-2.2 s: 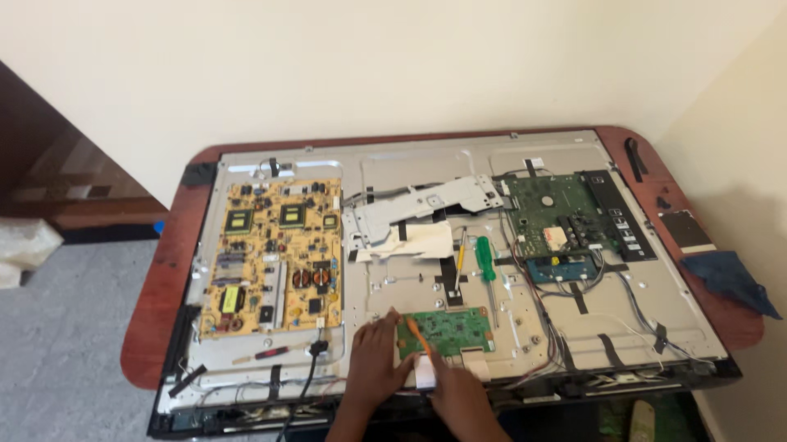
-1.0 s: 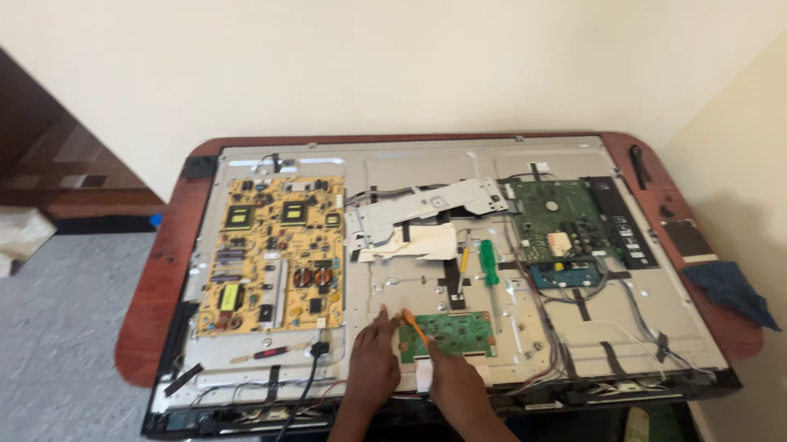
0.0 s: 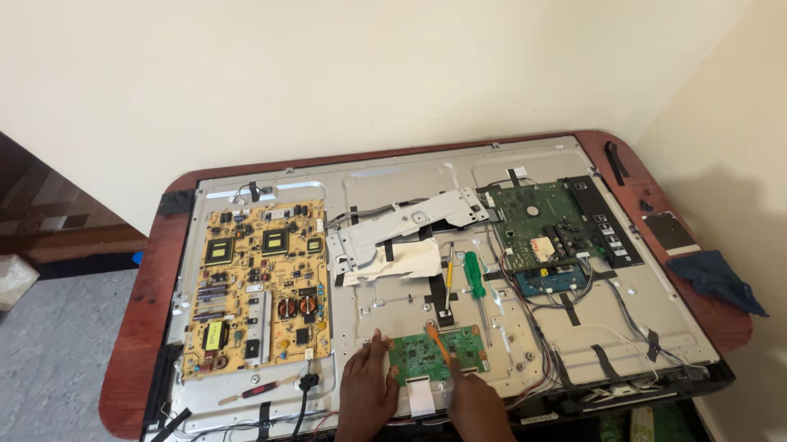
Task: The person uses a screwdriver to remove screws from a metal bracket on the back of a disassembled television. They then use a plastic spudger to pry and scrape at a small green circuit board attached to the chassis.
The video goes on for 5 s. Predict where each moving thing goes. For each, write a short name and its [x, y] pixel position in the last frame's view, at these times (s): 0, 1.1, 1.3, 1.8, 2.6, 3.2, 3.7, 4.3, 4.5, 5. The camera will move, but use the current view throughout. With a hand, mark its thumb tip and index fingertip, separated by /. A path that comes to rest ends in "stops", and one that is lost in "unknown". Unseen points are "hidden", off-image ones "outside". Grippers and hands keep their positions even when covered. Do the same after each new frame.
orange toothbrush-like tool: [443, 351] [472, 344] [483, 354] [471, 364] [476, 384] [456, 390] [439, 385] [431, 350] [449, 380] [449, 376]
right hand: [457, 402]/[456, 362] [498, 401]/[487, 360] [495, 411]/[488, 363] [498, 423]/[490, 375] [496, 434]/[486, 391] [492, 438]/[477, 394] [467, 428]/[461, 381] [454, 408]/[453, 363] [473, 431]/[464, 377] [471, 433]/[466, 377]

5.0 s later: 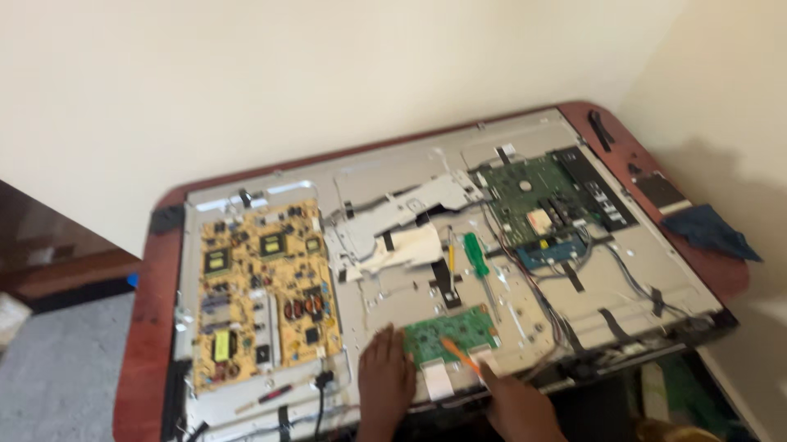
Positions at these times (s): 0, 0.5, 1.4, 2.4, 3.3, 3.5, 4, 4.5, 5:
orange toothbrush-like tool: [465, 359] [461, 355] [440, 350] [423, 351] [436, 386] [429, 371] [437, 383] [451, 376] [470, 372]
left hand: [409, 358]/[399, 333] [409, 360]/[398, 334] [416, 388]/[387, 323] [416, 386]/[390, 326] stops
right hand: [494, 411]/[481, 357] [494, 397]/[479, 357] [482, 374]/[456, 339] [447, 396]/[438, 357] [461, 418]/[453, 378] [459, 420]/[453, 381] [463, 414]/[458, 376] [470, 413]/[466, 376] [489, 409]/[485, 380]

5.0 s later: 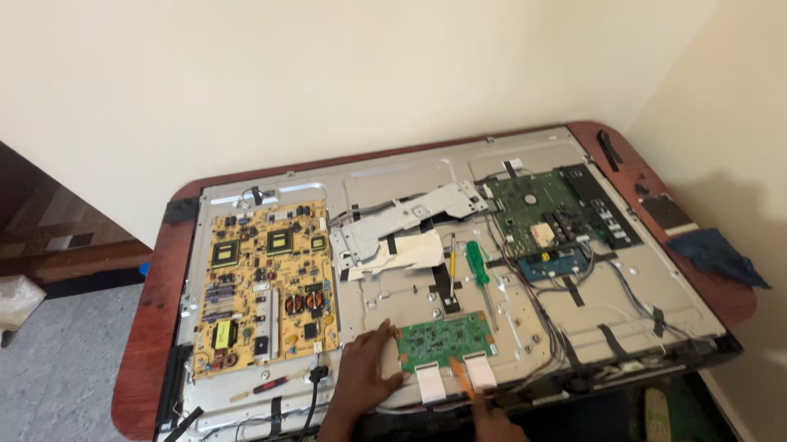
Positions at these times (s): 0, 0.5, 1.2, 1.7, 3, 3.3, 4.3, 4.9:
orange toothbrush-like tool: [466, 383] [504, 353] [500, 345] [489, 365] [472, 345] [448, 350] [438, 352] [411, 363]
left hand: [405, 382]/[387, 323] [408, 367]/[393, 331] [420, 366]/[404, 332] [417, 362]/[403, 331] [414, 355]/[405, 330] [412, 357]/[402, 334] [413, 360]/[405, 336] [383, 355]/[374, 315]
right hand: [482, 422]/[480, 393] [521, 397]/[517, 363] [516, 387]/[506, 356] [513, 388]/[498, 360] [490, 383]/[475, 351] [475, 376]/[457, 346] [452, 379]/[445, 363] [429, 386]/[416, 361]

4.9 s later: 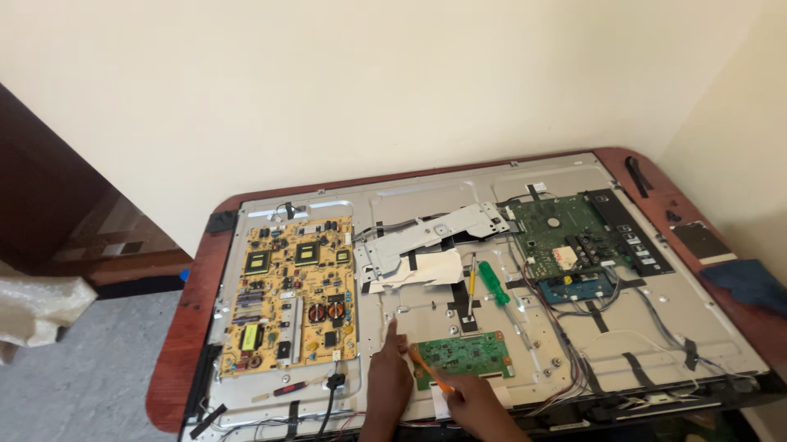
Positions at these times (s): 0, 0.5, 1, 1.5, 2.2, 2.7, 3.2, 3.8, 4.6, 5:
orange toothbrush-like tool: [428, 370] [431, 373] [437, 370] [426, 367] [431, 381] [416, 373] [401, 362] [402, 387] [425, 363] [419, 358]
left hand: [400, 359]/[393, 320] [403, 357]/[409, 325] [398, 357]/[403, 331] [399, 360]/[394, 324] [426, 396]/[426, 391] [398, 392]/[402, 370] [385, 390]/[388, 368] [398, 416]/[389, 384] [420, 408]/[412, 359] [389, 377]/[413, 346]
right hand: [445, 394]/[432, 369] [456, 402]/[442, 375] [457, 397]/[443, 373] [446, 392]/[431, 365] [428, 406]/[423, 395] [541, 388]/[536, 370] [551, 384]/[546, 371] stops

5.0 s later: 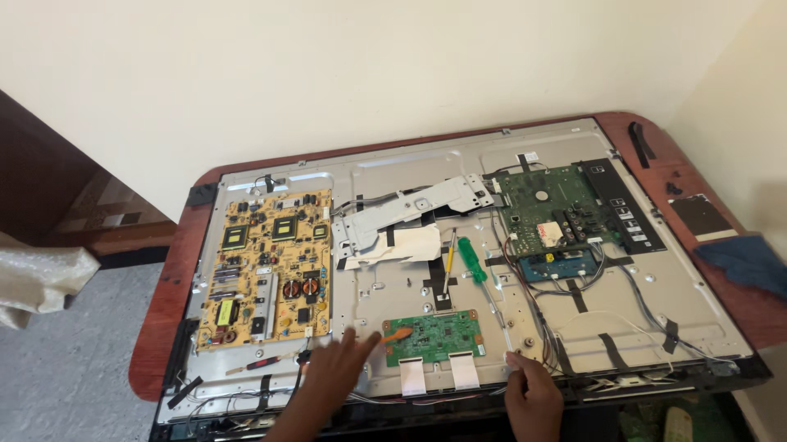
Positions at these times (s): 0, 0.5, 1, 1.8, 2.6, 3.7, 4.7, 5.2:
orange toothbrush-like tool: [386, 340] [411, 327] [399, 319] [385, 318] [391, 330] [465, 322] [480, 344] [468, 349]
left hand: [355, 358]/[380, 328] [382, 341]/[408, 314] [364, 337]/[396, 309] [352, 341]/[384, 308] [366, 345]/[394, 318] [473, 355]/[453, 322] [497, 386]/[484, 365] [486, 392]/[460, 353]

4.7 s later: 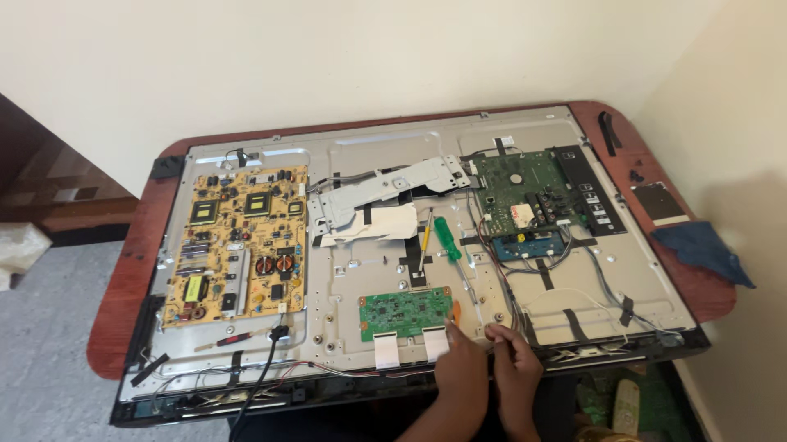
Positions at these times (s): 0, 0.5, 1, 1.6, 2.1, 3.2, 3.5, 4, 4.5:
orange toothbrush-like tool: [455, 323] [443, 327] [439, 319] [440, 320] [447, 335] [410, 322] [359, 328] [376, 310] [415, 333]
left hand: [470, 362]/[458, 343] [460, 368]/[436, 331] [446, 353]/[438, 329] [445, 356]/[437, 337] [445, 374]/[436, 343] [411, 332]/[426, 305] [339, 342]/[360, 312] [372, 322]/[394, 295] [412, 358]/[409, 333]
right hand: [499, 337]/[495, 328] [501, 335]/[497, 326] [502, 335]/[497, 327] [498, 335]/[494, 327] [501, 337]/[496, 328] [494, 341]/[489, 328] [495, 338]/[489, 327] [493, 339]/[489, 326] [455, 369]/[454, 353]

